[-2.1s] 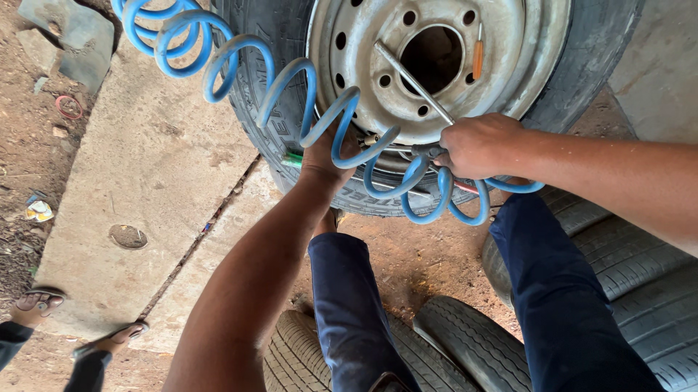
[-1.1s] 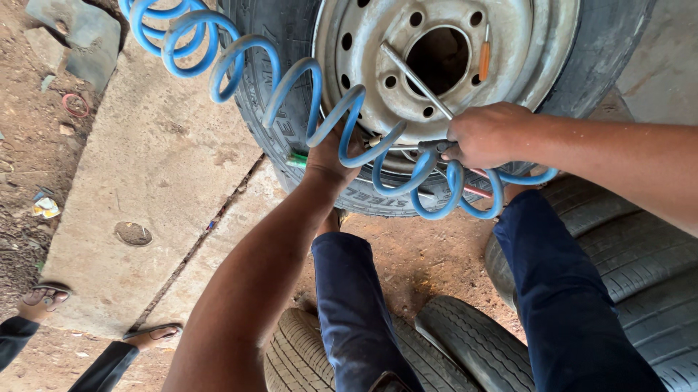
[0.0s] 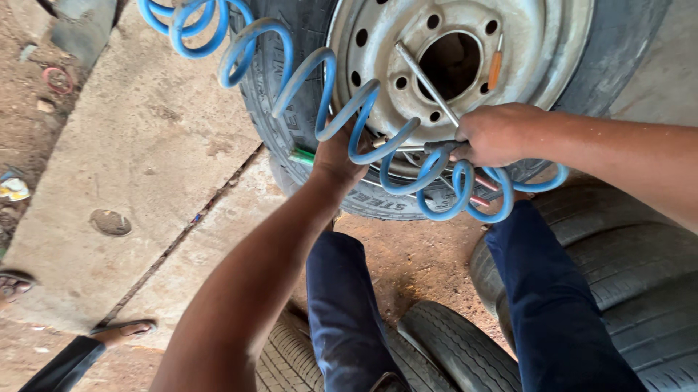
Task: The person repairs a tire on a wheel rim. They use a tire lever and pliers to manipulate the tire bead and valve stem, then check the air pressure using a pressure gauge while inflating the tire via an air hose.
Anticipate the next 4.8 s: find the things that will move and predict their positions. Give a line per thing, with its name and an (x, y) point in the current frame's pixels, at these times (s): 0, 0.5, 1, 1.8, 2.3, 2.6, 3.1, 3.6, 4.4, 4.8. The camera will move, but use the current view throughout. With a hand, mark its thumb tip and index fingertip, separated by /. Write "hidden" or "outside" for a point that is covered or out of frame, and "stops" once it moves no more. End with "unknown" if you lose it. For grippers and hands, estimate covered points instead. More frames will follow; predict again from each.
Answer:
blue coiled air hose with inflator: (325, 100) (332, 92) (324, 97) (322, 122) (329, 130) (340, 131) (325, 130) (324, 127) (315, 140) (318, 136)
teal-handled pliers: hidden hidden hidden (275, 184) (250, 174) (259, 188) stops
left hand: (366, 140)/(362, 136) (362, 153)/(353, 149) (366, 163)/(351, 150) (289, 190)/(281, 193) (306, 182)/(291, 189) (429, 201)/(401, 184) (415, 213)/(413, 212) (404, 219)/(402, 210) (387, 256)/(387, 240) (390, 252)/(391, 234)
right hand: (454, 160)/(475, 159) (457, 159)/(480, 162) (473, 182)/(476, 178) (471, 165)/(468, 140) (470, 166)/(469, 142) (476, 168)/(471, 140) (479, 167)/(474, 140) (486, 158)/(479, 132) (488, 142)/(479, 120) (491, 142)/(480, 115)

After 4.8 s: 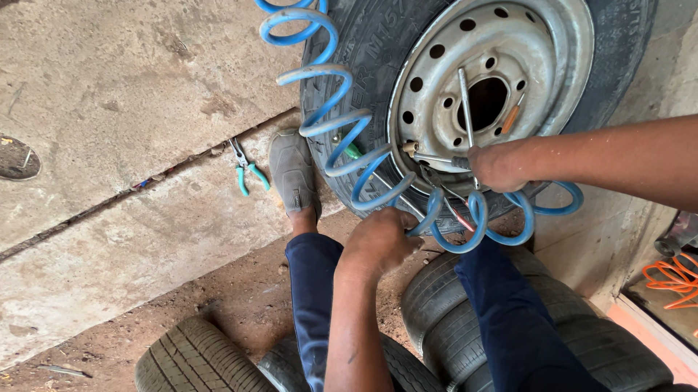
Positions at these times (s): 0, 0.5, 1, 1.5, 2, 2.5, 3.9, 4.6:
blue coiled air hose with inflator: (351, 128) (352, 127) (347, 125) (343, 114) stops
left hand: (418, 246)/(415, 232) (423, 245)/(418, 233) (414, 229)/(409, 223) (402, 205)/(400, 201) (401, 206)/(399, 201) (404, 208)/(402, 200) stops

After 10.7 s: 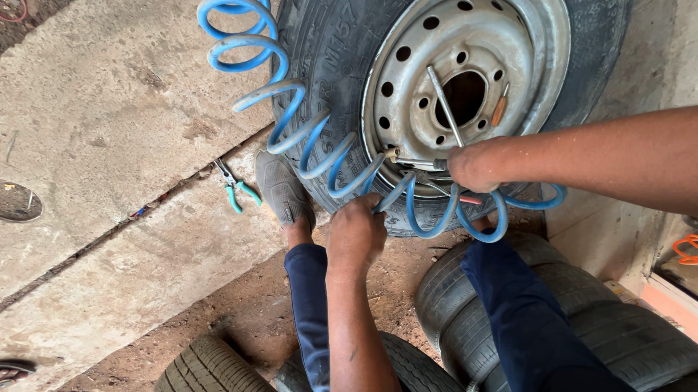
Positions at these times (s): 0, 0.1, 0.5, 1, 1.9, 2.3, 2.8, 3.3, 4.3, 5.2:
blue coiled air hose with inflator: (316, 131) (315, 130) (314, 130) (315, 129) (315, 132) (316, 135) (319, 136) (322, 132) (316, 145) (319, 137)
left hand: (384, 213)/(382, 210) (384, 213)/(382, 212) (384, 212)/(382, 211) (379, 211)/(378, 206) (380, 212)/(378, 211) (375, 217)/(378, 209) (390, 222)/(388, 213) (370, 180)/(332, 168) (389, 158)/(382, 153) (392, 152)/(386, 153)
right hand: (485, 183)/(476, 165) (485, 183)/(475, 164) (482, 185)/(470, 162) (476, 194)/(466, 173) (476, 196)/(468, 177) (477, 195)/(469, 178) (477, 196)/(470, 180) (475, 198)/(468, 183) (471, 200)/(465, 188) (475, 191)/(470, 163)

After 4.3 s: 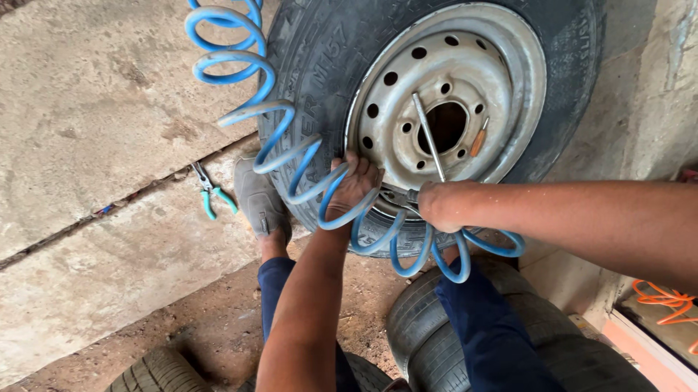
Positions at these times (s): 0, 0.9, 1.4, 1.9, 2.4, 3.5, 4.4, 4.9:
blue coiled air hose with inflator: (305, 158) (308, 151) (313, 146) (339, 171) (310, 148) (282, 111) (252, 134) (300, 197)
left hand: (376, 176)/(369, 171) (379, 171)/(374, 172) (376, 176)/(371, 175) (383, 181)/(374, 166) (394, 175)/(385, 162) (409, 183)/(405, 167) (418, 156)/(410, 144) (427, 164)/(418, 151)
right hand: (451, 224)/(447, 212) (455, 217)/(452, 188) (454, 203)/(456, 190) (448, 206)/(458, 200) (474, 207)/(478, 199) (459, 207)/(467, 195) (504, 185)/(495, 138) (499, 267)/(468, 235)

